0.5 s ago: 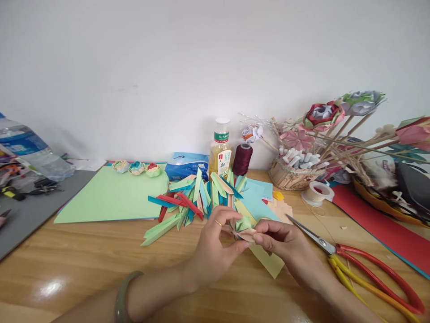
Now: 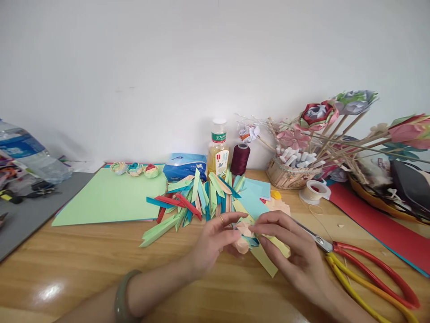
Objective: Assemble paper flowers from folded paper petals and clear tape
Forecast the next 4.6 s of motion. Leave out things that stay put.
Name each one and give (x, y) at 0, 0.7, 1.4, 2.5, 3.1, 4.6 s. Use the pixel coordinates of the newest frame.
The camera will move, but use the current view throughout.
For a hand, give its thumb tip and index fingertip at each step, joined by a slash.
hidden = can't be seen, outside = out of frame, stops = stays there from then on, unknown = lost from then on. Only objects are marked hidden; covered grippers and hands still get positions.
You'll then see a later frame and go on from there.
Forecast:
multicolored folded paper flower: (245, 237) (245, 247) (239, 245) (239, 237) (242, 241) (241, 225)
left hand: (244, 232)/(247, 217) (238, 218)/(253, 240) (229, 210)/(250, 248) (230, 210)/(249, 230) (235, 215)/(253, 227) (245, 239)/(245, 210)
right hand: (263, 236)/(250, 233) (255, 226)/(253, 238) (246, 232)/(252, 239) (250, 230)/(245, 230) (253, 234)/(247, 239) (257, 235)/(251, 234)

